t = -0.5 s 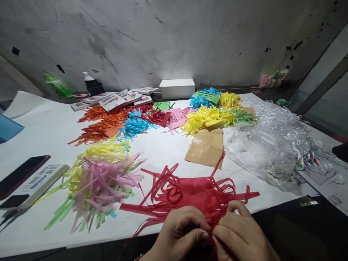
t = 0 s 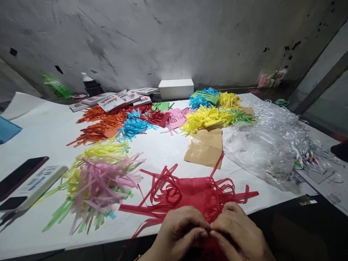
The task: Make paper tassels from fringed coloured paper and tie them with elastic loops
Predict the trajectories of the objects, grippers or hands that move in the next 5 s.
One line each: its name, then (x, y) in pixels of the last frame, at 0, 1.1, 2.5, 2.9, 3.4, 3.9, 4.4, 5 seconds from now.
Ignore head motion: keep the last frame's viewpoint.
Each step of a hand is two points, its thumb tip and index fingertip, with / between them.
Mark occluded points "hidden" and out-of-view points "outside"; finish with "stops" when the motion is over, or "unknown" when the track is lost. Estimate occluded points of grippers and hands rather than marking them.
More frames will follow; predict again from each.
red paper tassel: (209, 245) (209, 245) (209, 239) (204, 241) (188, 205) (105, 156) stops
red fringed paper sheet: (192, 193) (192, 193) (192, 193) (192, 193) (192, 193) (180, 206) (184, 202) (184, 195)
left hand: (208, 230)/(210, 236) (205, 230)/(208, 231) (199, 231)/(199, 232) (193, 231)/(193, 229) (149, 187)/(150, 191) (167, 218)/(176, 199) (182, 225)/(182, 198) (176, 190)/(177, 195)
right hand: (218, 229)/(213, 237) (216, 224)/(213, 235) (210, 235)/(206, 227) (209, 229)/(205, 231) (213, 217)/(211, 200) (195, 221)/(186, 218) (203, 220)/(193, 215) (204, 190)/(201, 191)

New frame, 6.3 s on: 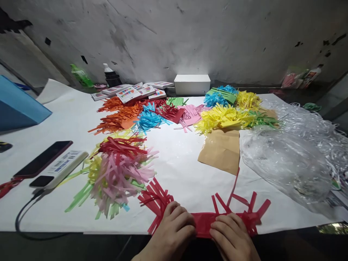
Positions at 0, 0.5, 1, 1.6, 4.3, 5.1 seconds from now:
thin elastic loop: hidden hidden hidden hidden (262, 157) (276, 190)
left hand: (195, 226)/(196, 236) (189, 208)/(193, 212) (193, 220)/(193, 230) (195, 229)/(196, 239) (268, 159)/(264, 154) (284, 185)/(272, 182)
right hand: (219, 234)/(210, 234) (218, 218)/(206, 211) (218, 226)/(213, 229) (218, 231)/(210, 234) unknown

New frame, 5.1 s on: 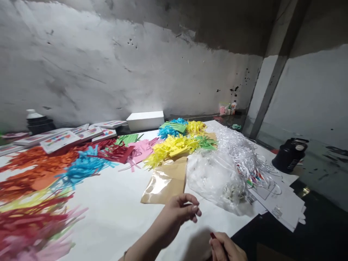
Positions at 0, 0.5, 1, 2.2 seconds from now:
thin elastic loop: (198, 212) outside outside outside
left hand: (201, 205)/(197, 205) outside outside outside

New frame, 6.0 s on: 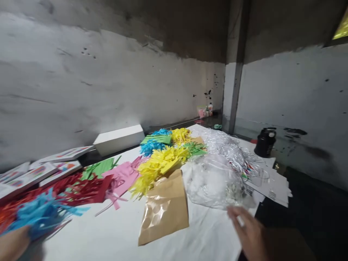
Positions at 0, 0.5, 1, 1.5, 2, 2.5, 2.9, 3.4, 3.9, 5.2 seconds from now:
right hand: (231, 215)/(227, 211) (233, 187)/(235, 193) outside outside outside outside outside outside outside unknown

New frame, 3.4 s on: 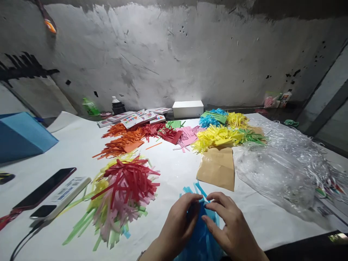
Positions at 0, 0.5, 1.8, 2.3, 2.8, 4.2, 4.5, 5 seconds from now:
stack of blue fringed paper: (200, 226) (202, 227) (177, 181) (145, 133) (152, 139) stops
blue fringed paper sheet: hidden hidden hidden hidden (218, 192) (218, 219) (241, 209) (200, 214)
left hand: (195, 208)/(203, 200) (196, 208)/(204, 204) (153, 172)/(155, 171) (141, 118)/(139, 116) (220, 198)/(223, 179) (220, 216)/(234, 223) (224, 237)/(226, 240) (185, 230)/(188, 210)
right hand: (210, 213)/(204, 210) (208, 215)/(213, 221) unknown

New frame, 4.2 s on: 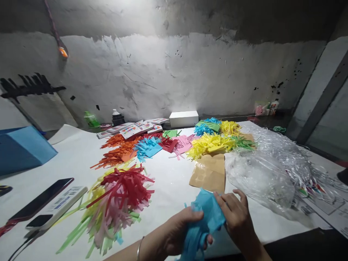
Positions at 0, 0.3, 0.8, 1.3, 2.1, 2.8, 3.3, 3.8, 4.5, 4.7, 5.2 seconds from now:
blue fringed paper sheet: (204, 217) (222, 205) (191, 218) (197, 222) (197, 223) (201, 224) (201, 223) (201, 224) (199, 227) (198, 226) (194, 222)
left hand: (204, 213)/(218, 221) (206, 232)/(210, 237) (176, 233)/(180, 213) (189, 252)/(194, 235) (188, 245)/(193, 241) (188, 240)/(194, 239) (189, 238)/(195, 239) (189, 238)/(194, 240) (186, 231)/(194, 233) (185, 216)/(187, 222) (182, 210)/(184, 212)
right hand: (224, 204)/(214, 193) (252, 192)/(238, 176) (208, 224)/(197, 215) (211, 234)/(203, 236) (214, 239)/(208, 246) (220, 240)/(217, 243) (222, 241)/(217, 243) (218, 241)/(214, 242) (211, 228)/(203, 227) (208, 212)/(205, 217) (202, 223)/(196, 224)

